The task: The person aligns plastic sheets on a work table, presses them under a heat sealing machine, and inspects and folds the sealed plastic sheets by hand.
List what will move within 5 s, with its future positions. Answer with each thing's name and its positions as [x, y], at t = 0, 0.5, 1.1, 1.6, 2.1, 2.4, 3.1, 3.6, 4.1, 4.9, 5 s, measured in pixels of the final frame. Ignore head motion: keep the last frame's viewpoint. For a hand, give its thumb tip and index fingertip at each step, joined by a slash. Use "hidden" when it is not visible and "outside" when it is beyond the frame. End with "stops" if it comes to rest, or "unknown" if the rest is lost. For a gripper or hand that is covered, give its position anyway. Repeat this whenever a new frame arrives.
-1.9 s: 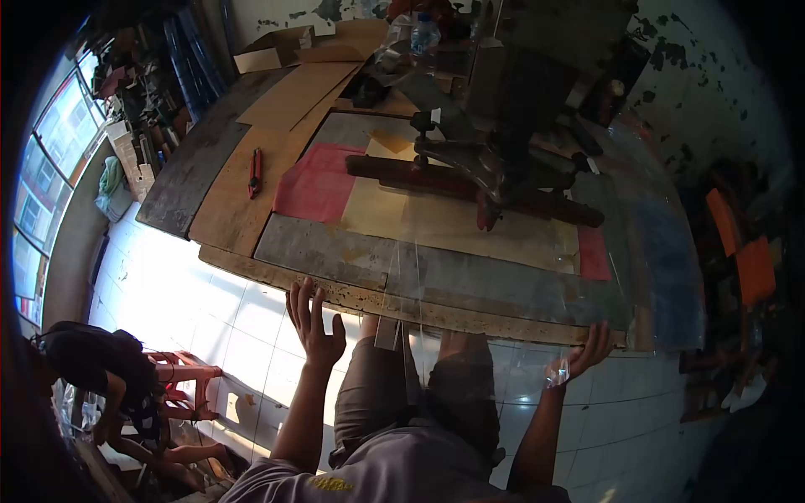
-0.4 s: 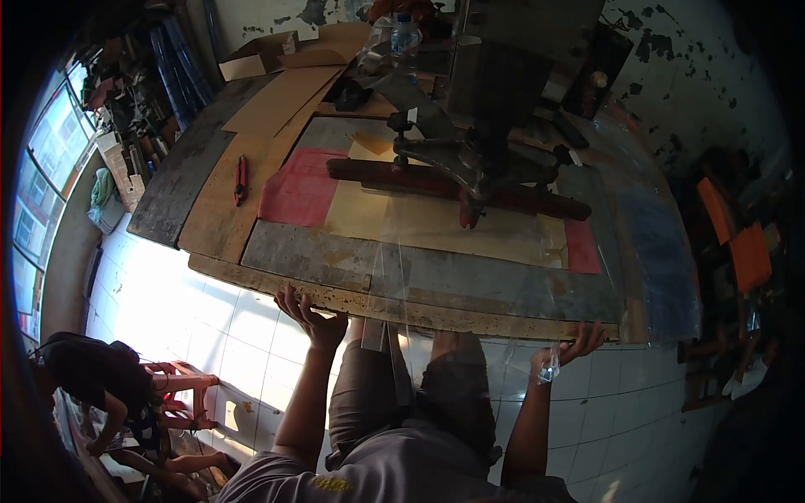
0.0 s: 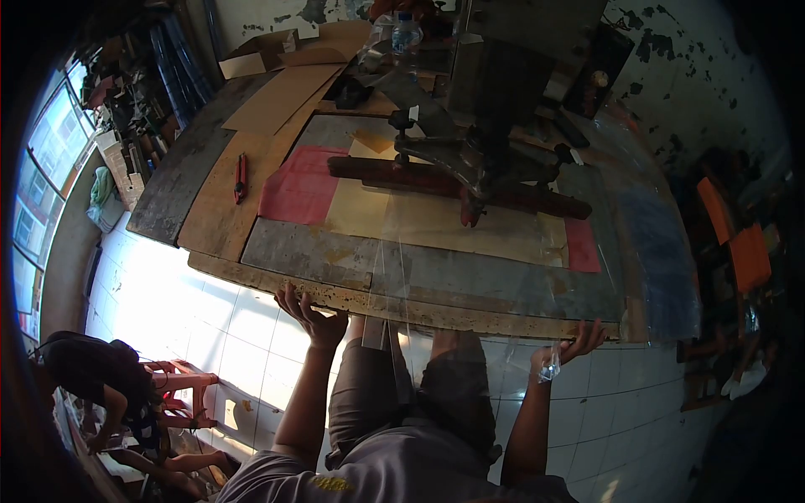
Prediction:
clear plastic sheet: [473, 304] [473, 304] [473, 304] [473, 304] [479, 293] [470, 305] [484, 315] [469, 317] [461, 314] stops
left hand: [344, 297]/[305, 290] [344, 298]/[305, 291] [345, 298]/[304, 291] [340, 297]/[304, 291] [336, 300]/[306, 291] [308, 311]/[298, 287] [403, 262]/[402, 240] [392, 255]/[384, 226] [385, 247]/[389, 239] [383, 243]/[384, 229] [382, 242]/[384, 228]
right hand: [569, 346]/[585, 321] [569, 346]/[586, 321] [568, 345]/[583, 320] [573, 345]/[586, 319] [557, 239]/[562, 237] [561, 248]/[562, 248] [584, 287]/[585, 281] [573, 283]/[575, 277] [567, 282]/[570, 275] stops

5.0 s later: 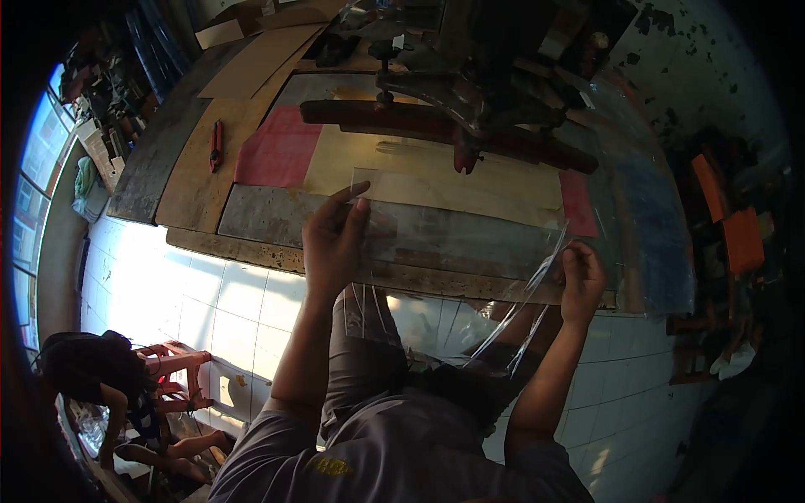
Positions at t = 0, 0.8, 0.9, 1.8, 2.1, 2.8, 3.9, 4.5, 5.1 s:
left hand: [363, 202]/[365, 186] [369, 213]/[351, 171] [371, 215]/[354, 173] [373, 216]/[361, 179] [373, 217]/[361, 182] [374, 215]/[361, 181] [375, 215]/[370, 195] stops

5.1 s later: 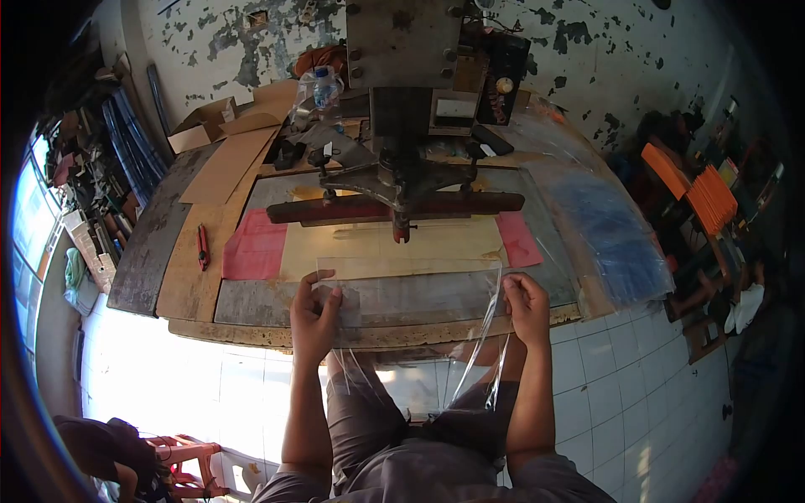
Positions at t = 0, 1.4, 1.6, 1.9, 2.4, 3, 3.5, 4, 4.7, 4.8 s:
clear plastic sheet: [414, 332] [414, 332] [414, 331] [415, 330] [415, 331] [415, 331] [413, 330] [413, 331] [534, 269] [558, 250]
left hand: [337, 291]/[329, 275] [338, 289]/[331, 275] [337, 290]/[331, 275] [338, 289]/[331, 274] [338, 290]/[331, 275] [338, 291]/[332, 275] [338, 291]/[331, 275] [338, 290]/[331, 273] [367, 310]/[364, 291] [409, 345]/[405, 317]
right hand: [506, 283]/[501, 283] [507, 282]/[501, 285] [506, 282]/[501, 285] [506, 282]/[501, 286] [507, 282]/[503, 288] [507, 281]/[502, 288] [507, 281]/[502, 288] [507, 281]/[503, 287] [647, 328]/[634, 324] [664, 338]/[649, 332]

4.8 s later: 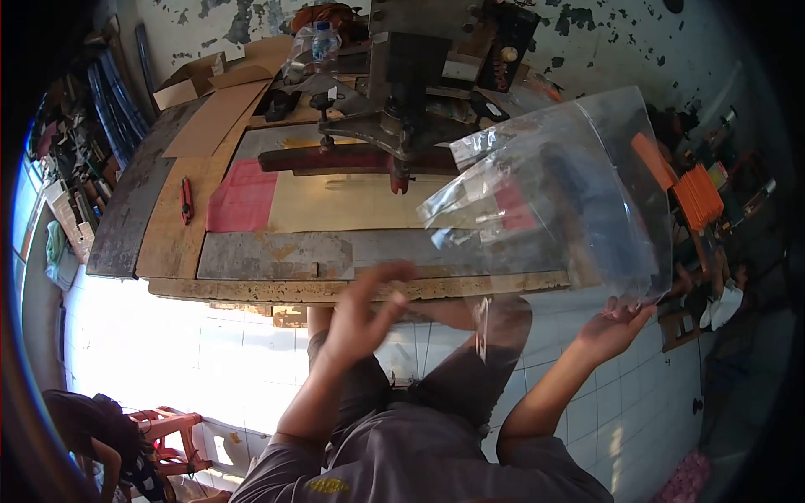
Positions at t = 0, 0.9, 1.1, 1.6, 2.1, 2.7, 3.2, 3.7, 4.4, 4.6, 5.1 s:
clear plastic sheet: [556, 214] [545, 344] [523, 386] [448, 365] [456, 380] [466, 385] [469, 355] [479, 339] [413, 340] [405, 340] [415, 329]
left hand: [409, 297]/[405, 268] [445, 391]/[467, 399] [405, 416]/[424, 431] [413, 319]/[425, 314] [482, 332]/[490, 328] [493, 345]/[507, 325] [397, 334]/[386, 326] [377, 293]/[362, 267] [430, 282]/[435, 269] [447, 302]/[450, 283] [422, 314]/[421, 277]
right hand: [654, 309]/[641, 302] [636, 367]/[651, 327] [635, 398]/[641, 375] [536, 321]/[542, 307] [488, 376]/[498, 307] [507, 335]/[511, 303] [567, 299]/[572, 290] [601, 296]/[601, 285] [470, 389]/[475, 365] [472, 332]/[488, 296] [460, 304]/[468, 287]

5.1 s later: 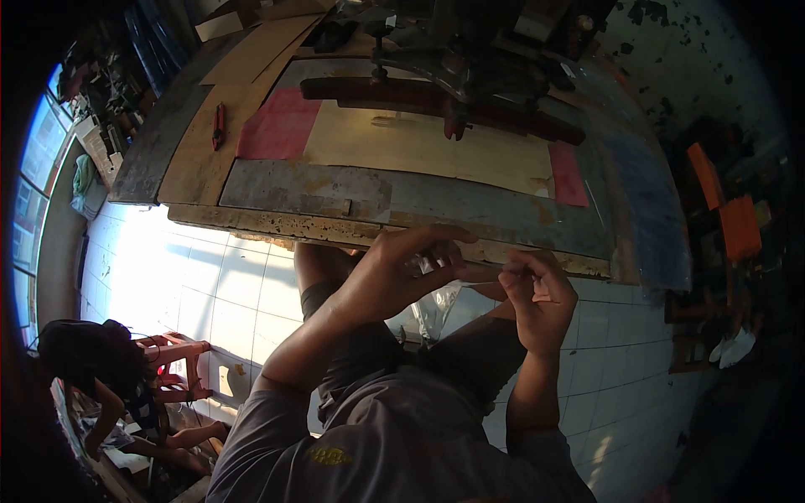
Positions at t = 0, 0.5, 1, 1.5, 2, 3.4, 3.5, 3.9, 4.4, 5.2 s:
clear plastic sheet: [447, 292] [442, 294] [436, 275] [428, 263] [433, 270] [439, 263] [439, 264] [432, 238] [433, 220] [437, 218]
left hand: [458, 276]/[465, 235] [445, 257]/[438, 243] [440, 220]/[440, 211] [432, 212]/[433, 208] [451, 220]/[445, 216] [430, 205]/[427, 208] [429, 203]/[426, 205] [428, 151]/[422, 150] [427, 145]/[433, 139] [429, 161]/[437, 125]
right hand: [501, 274]/[513, 256] [497, 264]/[502, 258] [488, 231]/[485, 221] [476, 214]/[473, 210] [471, 217]/[470, 219] [490, 213]/[486, 216] [490, 212]/[487, 215] [486, 162]/[488, 166] [478, 153]/[473, 143] [461, 161]/[467, 131]

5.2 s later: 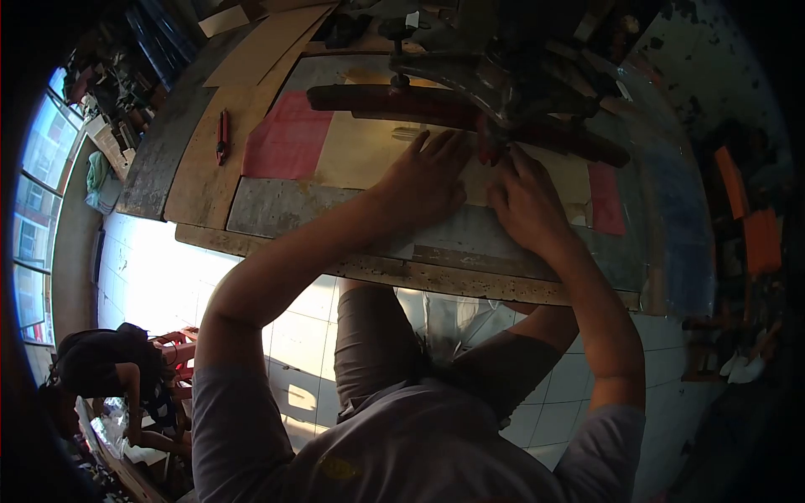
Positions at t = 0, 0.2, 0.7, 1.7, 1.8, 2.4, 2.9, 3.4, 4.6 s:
left hand: [458, 185]/[468, 143] [462, 198]/[468, 155] [478, 203]/[470, 156] [480, 200]/[473, 156] [480, 199]/[474, 155] [480, 196]/[476, 156] [478, 199]/[474, 156] [445, 290]/[446, 248] [438, 289]/[451, 267]
right hand: [495, 186]/[503, 150] [494, 185]/[502, 153] [490, 192]/[502, 164] [490, 191]/[504, 159] [492, 193]/[508, 158] [492, 192]/[511, 156] [492, 196]/[510, 161] [502, 275]/[518, 237] [504, 284]/[505, 257]

